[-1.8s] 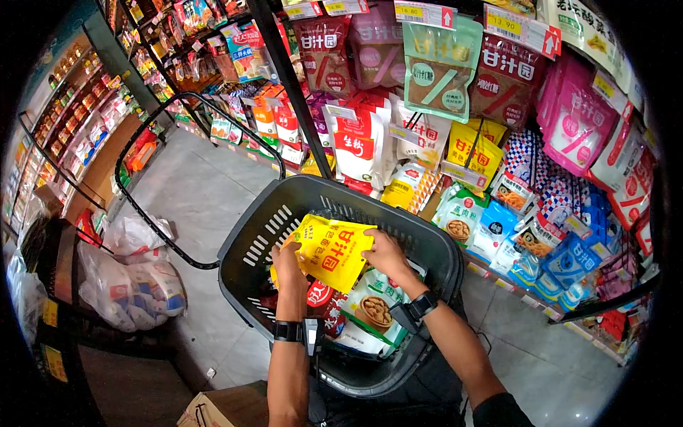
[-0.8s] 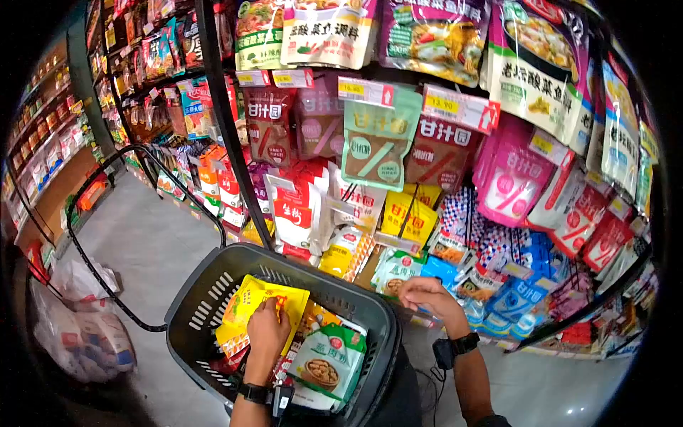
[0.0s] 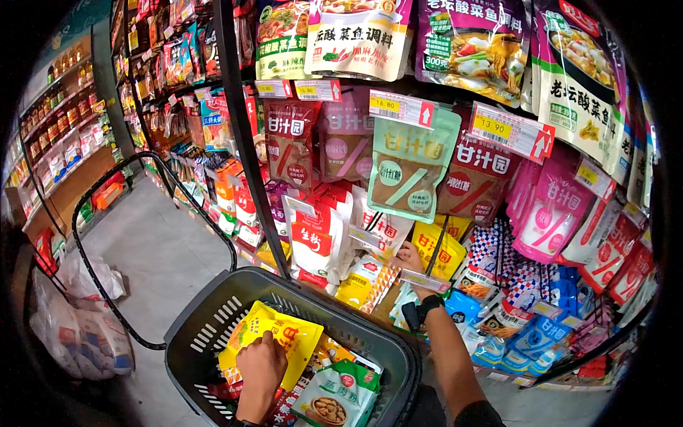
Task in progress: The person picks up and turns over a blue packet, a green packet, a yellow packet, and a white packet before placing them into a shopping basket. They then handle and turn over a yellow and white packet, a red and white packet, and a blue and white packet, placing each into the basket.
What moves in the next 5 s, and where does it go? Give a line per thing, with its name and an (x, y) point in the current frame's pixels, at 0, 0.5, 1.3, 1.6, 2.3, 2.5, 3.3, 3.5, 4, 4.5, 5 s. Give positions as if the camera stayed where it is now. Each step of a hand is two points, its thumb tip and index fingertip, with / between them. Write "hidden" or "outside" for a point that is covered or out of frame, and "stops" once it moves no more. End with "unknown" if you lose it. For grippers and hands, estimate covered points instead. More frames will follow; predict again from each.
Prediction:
white breadcrumb packet with red lettering: (381, 231) (383, 247) (383, 306) (410, 336) (293, 348) (279, 339) (253, 310) (219, 300) (308, 289) (296, 298) (305, 294)
left hand: (278, 345)/(272, 346) (281, 345)/(273, 345) (284, 345)/(276, 344) (290, 348)/(282, 347) (266, 378)/(285, 336) (256, 349)/(276, 327) (226, 335)/(252, 317) (210, 330)/(230, 310) (250, 350)/(272, 321) (236, 327)/(256, 323) (295, 362)/(286, 327)
right hand: (391, 255)/(399, 239) (393, 248)/(401, 251) (402, 299)/(405, 298) (437, 328)/(438, 318) (368, 311)/(368, 316) (337, 307)/(330, 290) (322, 345)/(311, 308) (311, 336)/(315, 290) (320, 334)/(315, 308) (332, 344)/(313, 319) (339, 336)/(323, 313)

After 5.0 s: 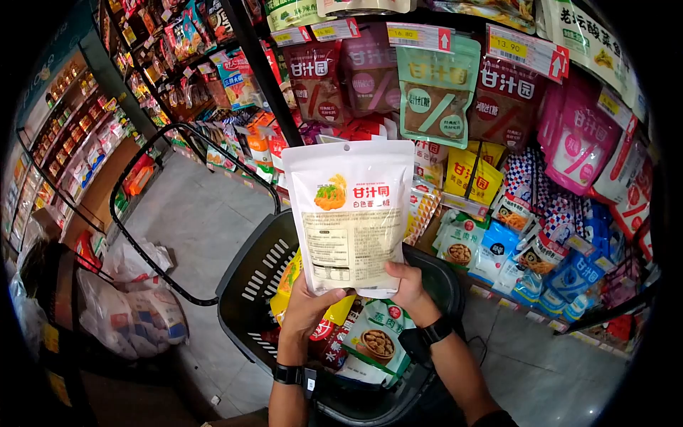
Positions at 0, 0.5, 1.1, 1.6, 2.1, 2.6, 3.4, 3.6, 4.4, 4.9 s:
white breadcrumb packet with red lettering: (350, 217) (348, 219) (345, 225) (339, 234) (345, 223) (334, 220) (326, 216) (326, 219) (326, 217) (311, 271)
left hand: (344, 289)/(333, 255) (346, 291)/(340, 260) (343, 291)/(342, 264) (286, 265)/(329, 253) (350, 293)/(345, 267) (345, 293)/(331, 263) (340, 288)/(333, 266) (341, 288)/(333, 265) (332, 283)/(325, 261) (275, 266)/(298, 253)
right hand: (385, 261)/(368, 240) (386, 264)/(366, 242) (386, 265)/(365, 241) (387, 256)/(362, 246) (387, 264)/(368, 244) (380, 264)/(366, 236) (371, 267)/(361, 240) (372, 271)/(361, 241) (366, 272)/(356, 248) (352, 294)/(345, 266)

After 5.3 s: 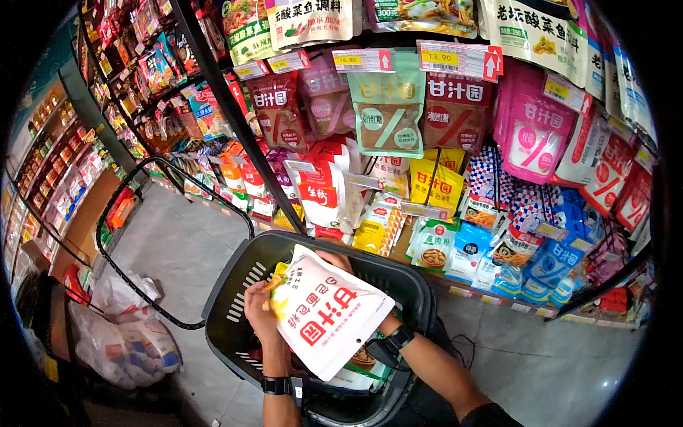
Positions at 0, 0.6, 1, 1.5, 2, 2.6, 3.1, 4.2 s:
white breadcrumb packet with red lettering: (326, 311) (301, 290) (301, 284) (306, 289) (299, 298) (281, 336) (271, 334) (272, 330)
left hand: (263, 291)/(263, 283) (260, 285)/(251, 290) (278, 286)/(261, 274) (260, 293)/(250, 286) (226, 304)/(216, 300) (260, 294)/(259, 288) (293, 305)/(281, 305) (297, 301)/(290, 296)
right hand: (326, 287)/(322, 260) (343, 255)/(320, 265) (334, 271)/(327, 258) (344, 283)/(344, 259) (330, 296)/(326, 264) (305, 342)/(301, 313) (304, 333)/(302, 309) (441, 264)/(433, 262)

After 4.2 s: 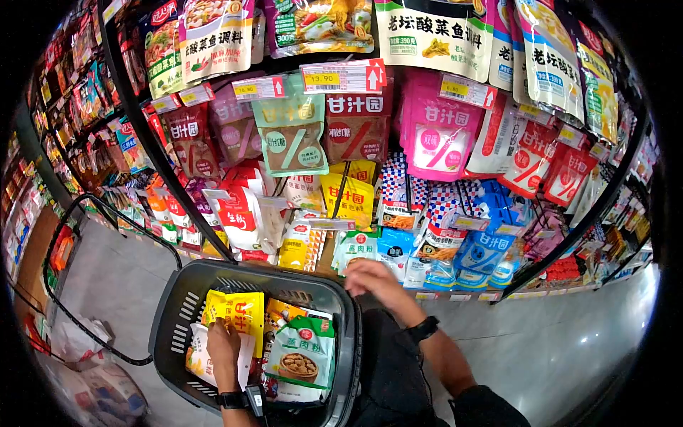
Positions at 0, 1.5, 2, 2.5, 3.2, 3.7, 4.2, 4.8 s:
blue and white checkered packet: (401, 208) (397, 243) (386, 271) (254, 289) (202, 281) (211, 279) (228, 283) (233, 283)
left hand: (229, 325)/(223, 321) (234, 318)/(234, 314) (243, 317)/(244, 313) (247, 325)/(253, 304) (214, 309)/(210, 300) (225, 311)/(217, 299) (243, 316)/(233, 302) (237, 310)/(237, 305)
right hand: (353, 272)/(346, 271) (410, 229)/(405, 227) (401, 265)/(395, 264) (267, 274)/(263, 277) (228, 300)/(223, 297) (235, 294)/(229, 293) (251, 301)/(245, 297) (255, 303)/(248, 299)

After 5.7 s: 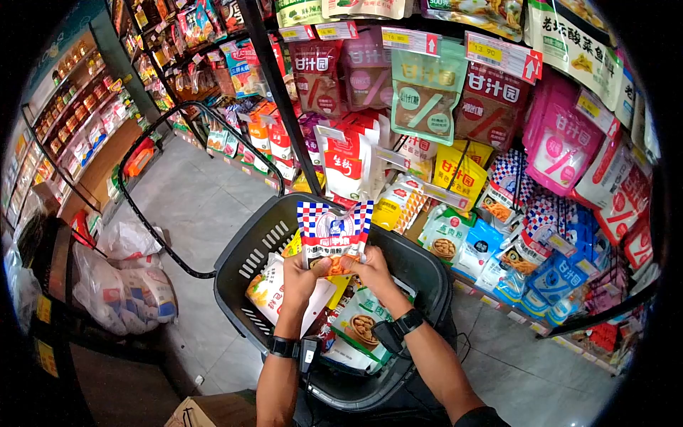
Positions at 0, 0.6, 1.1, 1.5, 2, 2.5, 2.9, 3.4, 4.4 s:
blue and white checkered packet: (334, 237) (328, 229) (333, 239) (329, 241) (337, 240) (336, 244) (328, 253) (332, 263) (322, 242)
left hand: (328, 259)/(328, 252) (327, 252)/(325, 245) (318, 242)/(327, 246) (293, 239)/(317, 248) (344, 261)/(337, 246) (317, 244)/(332, 251) (311, 244)/(315, 242) (316, 248)/(316, 248) (315, 249)/(314, 245)
right hand: (340, 256)/(338, 251) (341, 250)/(337, 246) (344, 249)/(341, 244) (366, 233)/(345, 238) (366, 235)/(348, 240) (361, 237)/(345, 246) (352, 243)/(343, 254) (345, 249)/(343, 245) (319, 283)/(330, 237)

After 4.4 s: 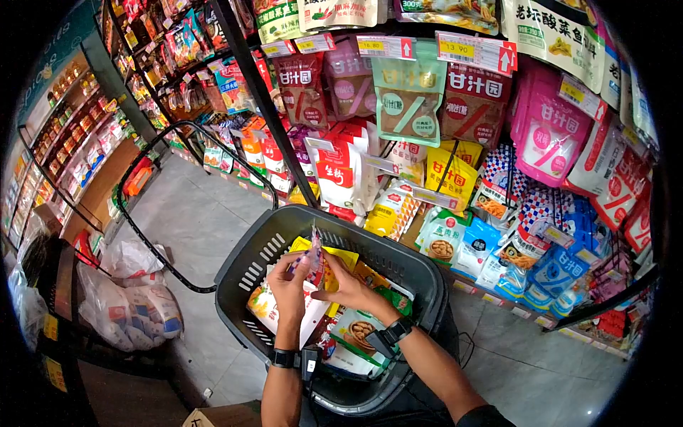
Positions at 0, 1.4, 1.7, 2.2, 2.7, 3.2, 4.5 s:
blue and white checkered packet: (315, 252) (352, 259) (337, 246) (320, 238) (322, 239) (324, 239) (327, 242)
left hand: (307, 259)/(307, 255) (322, 263)/(337, 269) (308, 256)/(327, 259) (285, 252)/(309, 244) stops
right hand: (314, 292)/(322, 247) (369, 234)/(365, 232) (372, 231)/(359, 227) (364, 237)/(343, 245) (368, 234)/(342, 239) (369, 235)/(344, 236) (370, 233)/(349, 233)

